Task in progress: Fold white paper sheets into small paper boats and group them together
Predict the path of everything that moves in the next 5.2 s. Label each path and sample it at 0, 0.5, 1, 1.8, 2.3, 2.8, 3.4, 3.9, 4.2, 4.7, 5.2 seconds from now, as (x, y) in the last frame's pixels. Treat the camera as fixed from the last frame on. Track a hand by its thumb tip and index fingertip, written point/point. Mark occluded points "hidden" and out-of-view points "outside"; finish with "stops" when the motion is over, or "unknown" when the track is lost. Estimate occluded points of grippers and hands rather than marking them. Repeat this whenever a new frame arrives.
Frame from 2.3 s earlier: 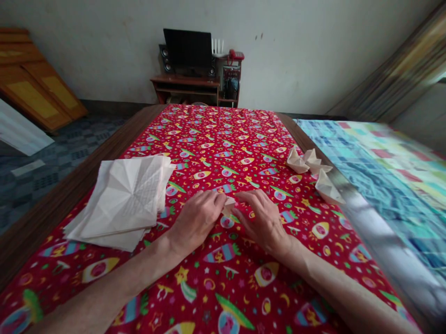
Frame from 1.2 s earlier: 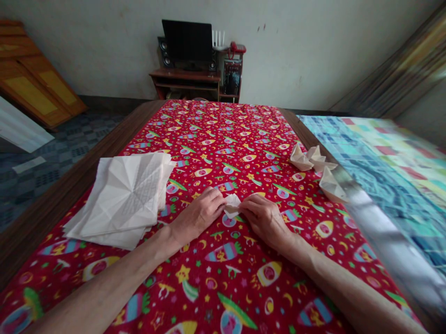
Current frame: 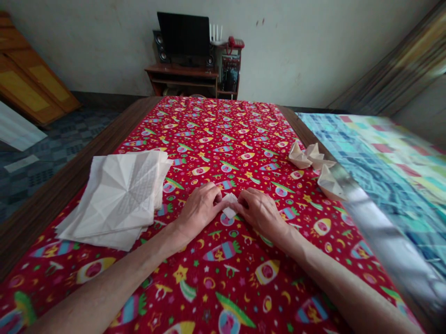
small white paper boat: (230, 205) (229, 205) (234, 207) (234, 216) (236, 199) (231, 191) (231, 198) (234, 198) (232, 199) (229, 199) (227, 193)
left hand: (228, 201)/(219, 203) (221, 202)/(216, 203) (229, 202)/(226, 200) (234, 205)/(232, 207) (227, 189)/(223, 194) (209, 183)/(208, 188) (214, 196)/(227, 188) (234, 221)/(241, 201) (227, 220)/(235, 202) (217, 206)/(224, 193) (220, 194)/(213, 180)
right hand: (233, 204)/(241, 208) (239, 206)/(245, 208) (240, 203)/(241, 203) (236, 207)/(235, 207) (247, 196)/(245, 200) (256, 190)/(256, 195) (252, 195)/(254, 200) (250, 201)/(243, 199) (242, 217)/(232, 213) (245, 207)/(239, 195) (243, 206)/(245, 207)

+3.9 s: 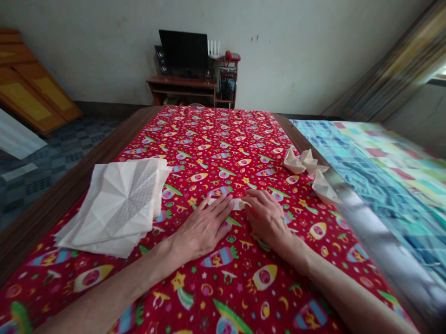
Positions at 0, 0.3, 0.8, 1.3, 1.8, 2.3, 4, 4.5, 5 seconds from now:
small white paper boat: (231, 203) (229, 204) (226, 204) (224, 198) (222, 214) (228, 217) (235, 209) (309, 155) (305, 156)
left hand: (231, 226)/(238, 206) (225, 225)/(232, 207) (215, 212)/(222, 199) (217, 199)/(211, 186) (220, 206)/(222, 210) (221, 211)/(229, 198) (228, 201)/(231, 198) (226, 212)/(233, 213) (225, 212)/(233, 214)
right hand: (246, 206)/(240, 204) (240, 221)/(230, 218) (242, 212)/(236, 200) (240, 211)/(242, 212) (231, 214)/(232, 209) (240, 211)/(241, 218) (242, 210)/(237, 212) (313, 149)/(311, 151) (306, 153)/(304, 155)

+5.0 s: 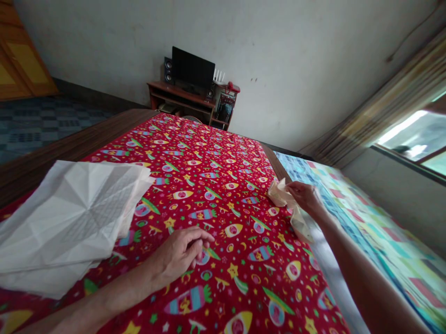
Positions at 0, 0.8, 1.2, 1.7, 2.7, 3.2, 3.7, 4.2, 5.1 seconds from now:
creased white paper sheet: (86, 207) (86, 207) (86, 207) (86, 207) (88, 202) (88, 206) (90, 209) (76, 204) (199, 241)
left hand: (205, 241)/(212, 244) (204, 242)/(212, 246) (205, 242)/(213, 246) (204, 243)/(212, 246) (116, 230)/(124, 218) (110, 229)/(109, 232) (95, 217)/(93, 217) (97, 220)/(94, 221) (165, 246)/(194, 235)
right hand: (288, 188)/(285, 189) (281, 190)/(279, 192) (279, 190)/(278, 195) (279, 186)/(280, 194) (225, 242)/(229, 247) (225, 243)/(229, 249) (226, 242)/(231, 250) (226, 242)/(231, 251) (227, 250)/(214, 249)

